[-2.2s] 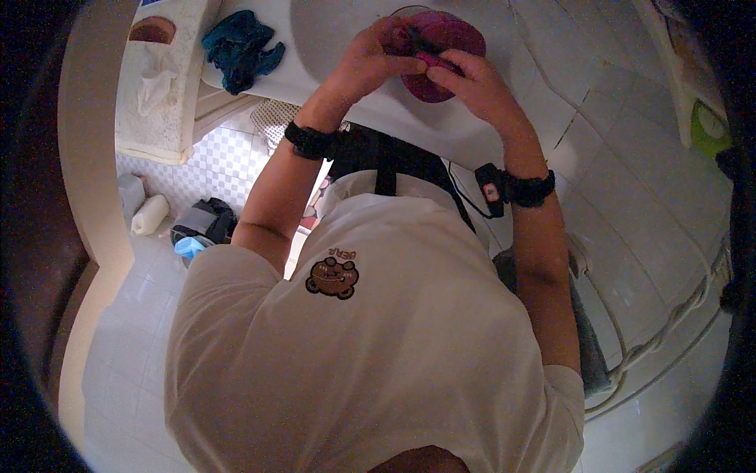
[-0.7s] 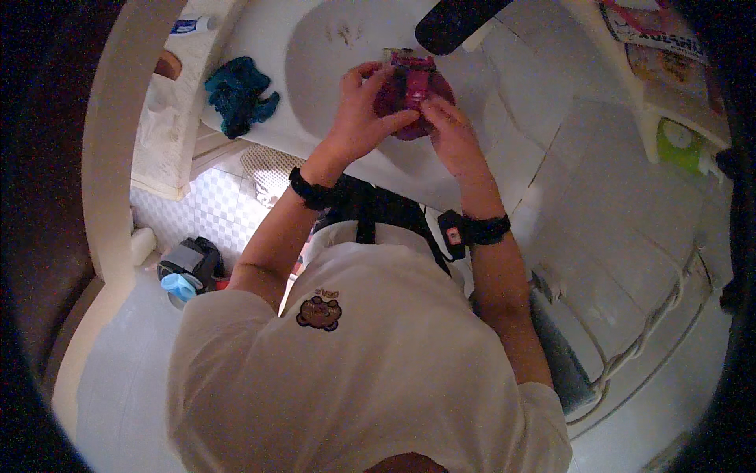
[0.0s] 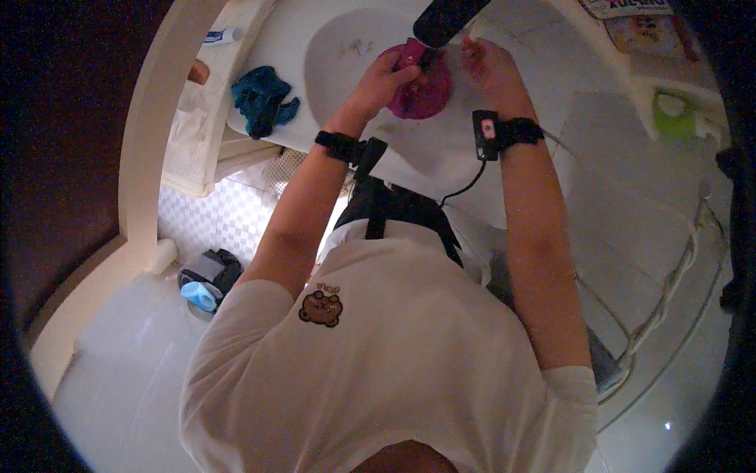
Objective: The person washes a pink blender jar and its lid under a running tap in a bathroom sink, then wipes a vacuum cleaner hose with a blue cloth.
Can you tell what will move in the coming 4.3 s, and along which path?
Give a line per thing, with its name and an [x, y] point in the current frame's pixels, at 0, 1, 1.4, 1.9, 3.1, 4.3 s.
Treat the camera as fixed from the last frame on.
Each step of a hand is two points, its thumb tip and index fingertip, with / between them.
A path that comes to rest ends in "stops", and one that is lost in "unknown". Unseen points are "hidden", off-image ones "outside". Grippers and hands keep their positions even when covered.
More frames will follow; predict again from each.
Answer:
clear canister with pink lid and handle: [419, 83] [424, 85] [422, 83] [423, 82] [417, 62] [431, 58]
left hand: [419, 68]/[423, 58] [424, 73]/[434, 62] [423, 68]/[433, 59] [426, 67]/[433, 58] [417, 70]/[415, 61] [431, 85]/[422, 52]
right hand: [466, 50]/[466, 50] [458, 54]/[463, 65] [459, 59]/[464, 65] [463, 60]/[467, 65] [424, 61]/[433, 46] [431, 65]/[443, 55]

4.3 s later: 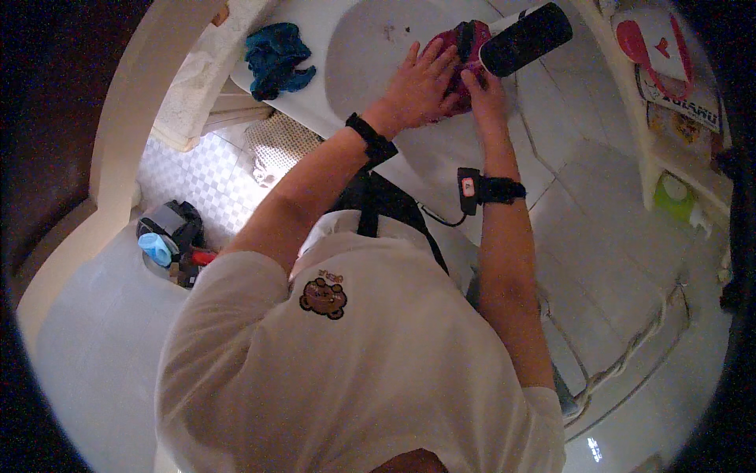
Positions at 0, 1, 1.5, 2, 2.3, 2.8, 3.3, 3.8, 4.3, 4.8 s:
clear canister with pink lid and handle: [462, 65] [451, 79] [449, 85] [452, 85] [450, 90] [449, 89] [439, 88] [421, 79] [428, 86] [431, 86]
left hand: [454, 92]/[456, 57] [455, 66]/[453, 46] [426, 68]/[428, 53] [439, 71]/[433, 60] [446, 88]/[450, 73] [434, 76]/[424, 46] [418, 69]/[420, 53] [384, 77]/[382, 65] [390, 80]/[395, 60] [406, 57]/[413, 40]
right hand: [460, 73]/[473, 65] [455, 86]/[471, 70] [465, 80]/[478, 70] [464, 80]/[473, 66] [457, 85]/[465, 71] [451, 80]/[464, 64] [445, 61]/[450, 57] [429, 78]/[455, 55] [434, 97]/[463, 66] [444, 84]/[437, 67]

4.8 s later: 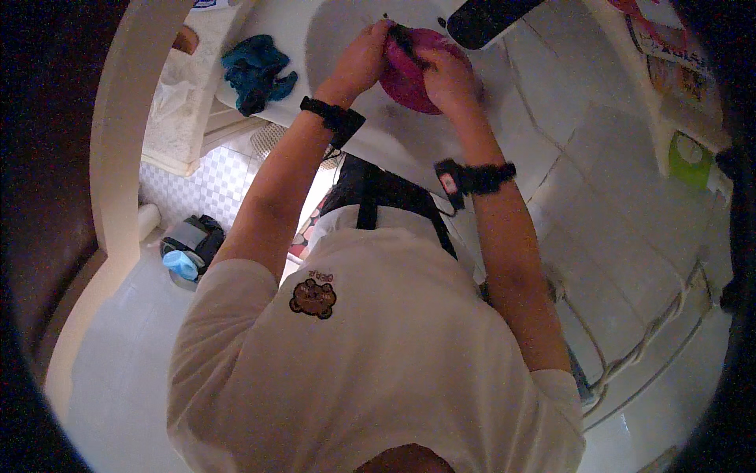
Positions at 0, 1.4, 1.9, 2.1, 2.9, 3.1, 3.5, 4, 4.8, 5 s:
clear canister with pink lid and handle: [418, 71] [424, 77] [432, 64] [432, 61] [431, 59] [429, 55] [421, 47] [423, 57] [409, 69] [406, 78]
left hand: [386, 46]/[390, 27] [390, 75]/[389, 52] [427, 50]/[425, 27] [420, 42]/[422, 34] [418, 37]/[421, 38] [412, 37]/[410, 33] [401, 41]/[403, 40] [391, 51]/[402, 33] [386, 70]/[380, 52] [387, 72]/[381, 59]
right hand: [430, 67]/[421, 51] [430, 75]/[437, 43] [442, 41]/[447, 30] [440, 71]/[437, 55] [436, 74]/[433, 56] [420, 87]/[420, 61] [429, 58]/[434, 36] [451, 79]/[459, 57] [477, 50]/[479, 49] [474, 59]/[476, 56]

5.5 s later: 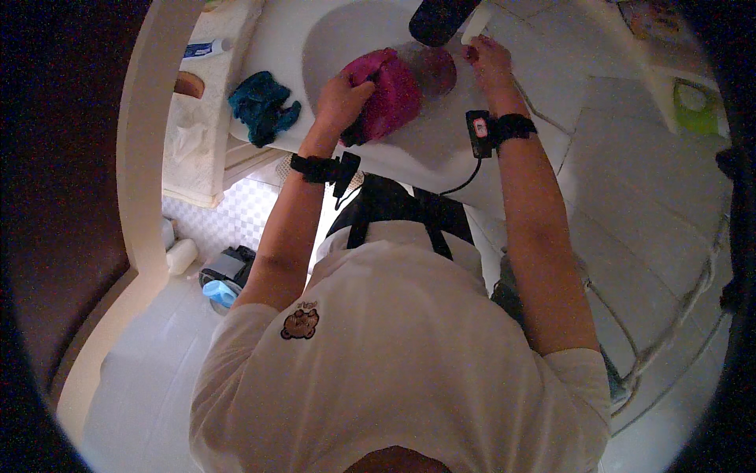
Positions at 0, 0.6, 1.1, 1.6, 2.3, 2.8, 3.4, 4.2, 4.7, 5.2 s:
clear canister with pink lid and handle: [393, 90] [394, 92] [381, 83] [355, 73] [380, 78] [388, 82] [381, 75] [376, 76] [390, 81] [402, 79]
left hand: [369, 85]/[363, 76] [372, 87]/[367, 79] [352, 76]/[350, 75] [324, 64]/[322, 74] [356, 68]/[360, 72] [377, 72]/[374, 58] [387, 55]/[387, 45] [347, 78]/[347, 80] [361, 96]/[370, 92] [390, 97]/[366, 79]
right hand: [465, 43]/[467, 41] [461, 41]/[461, 42] [456, 76]/[458, 74] [417, 99]/[413, 80] [405, 71]/[412, 53] [394, 50]/[402, 41] [403, 83]/[407, 54] [407, 65]/[413, 46] [427, 61]/[431, 51] [438, 56]/[431, 44]

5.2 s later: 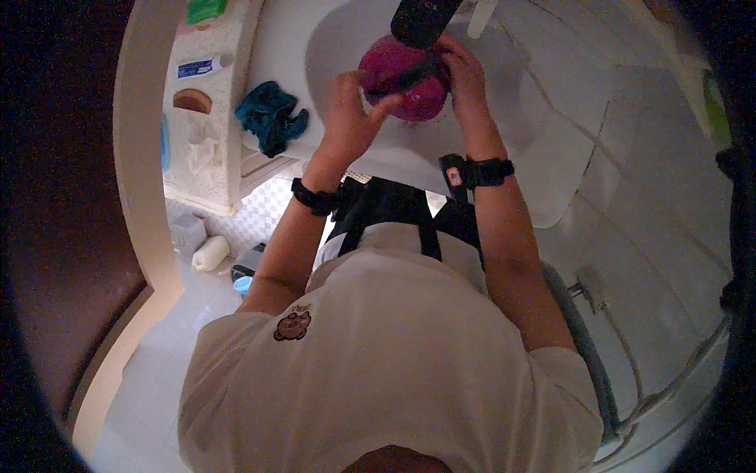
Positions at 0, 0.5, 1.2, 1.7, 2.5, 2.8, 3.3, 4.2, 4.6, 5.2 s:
clear canister with pink lid and handle: [406, 78] [406, 91] [375, 73] [376, 84] [385, 88] [386, 87] [383, 88] [382, 81] [384, 84] [382, 87]
left hand: [394, 99]/[368, 81] [374, 87]/[376, 79] [319, 87]/[317, 94] [332, 102]/[328, 110] [334, 100]/[332, 83] [338, 112]/[337, 92] [352, 135]/[344, 100] [367, 119]/[354, 88] [346, 123]/[340, 98] [343, 129]/[336, 101]
right hand: [442, 50]/[434, 37] [422, 64]/[428, 50] [442, 58]/[446, 52] [410, 51]/[432, 27] [446, 62]/[443, 48] [439, 62]/[441, 45] [426, 53]/[430, 47] [408, 66]/[412, 42] [459, 55]/[457, 51] [432, 74]/[458, 65]

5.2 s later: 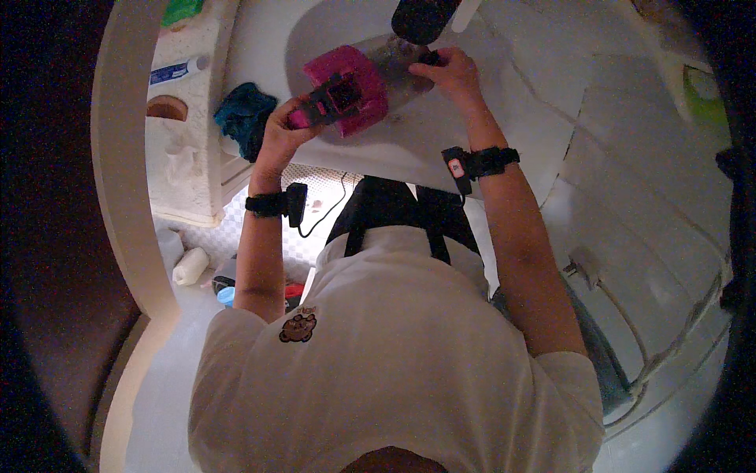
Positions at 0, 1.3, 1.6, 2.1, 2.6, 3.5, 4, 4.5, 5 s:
clear canister with pink lid and handle: [360, 85] [360, 87] [359, 87] [353, 87] [376, 99] [384, 96] [378, 103] [377, 99] [377, 95]
left hand: [323, 129]/[314, 100] [322, 128]/[316, 98] [322, 129]/[316, 101] [330, 134]/[319, 106] [344, 151]/[346, 139] [359, 116]/[348, 105] [371, 133]/[353, 118] [393, 130]/[375, 109] [323, 105]/[329, 112]
right hand: [410, 71]/[434, 60] [435, 64]/[420, 64] [431, 64]/[418, 64] [409, 67]/[410, 57] [427, 75]/[418, 78] [430, 89]/[418, 78] [431, 73]/[412, 70] [395, 56]/[407, 36] [448, 62]/[441, 61]

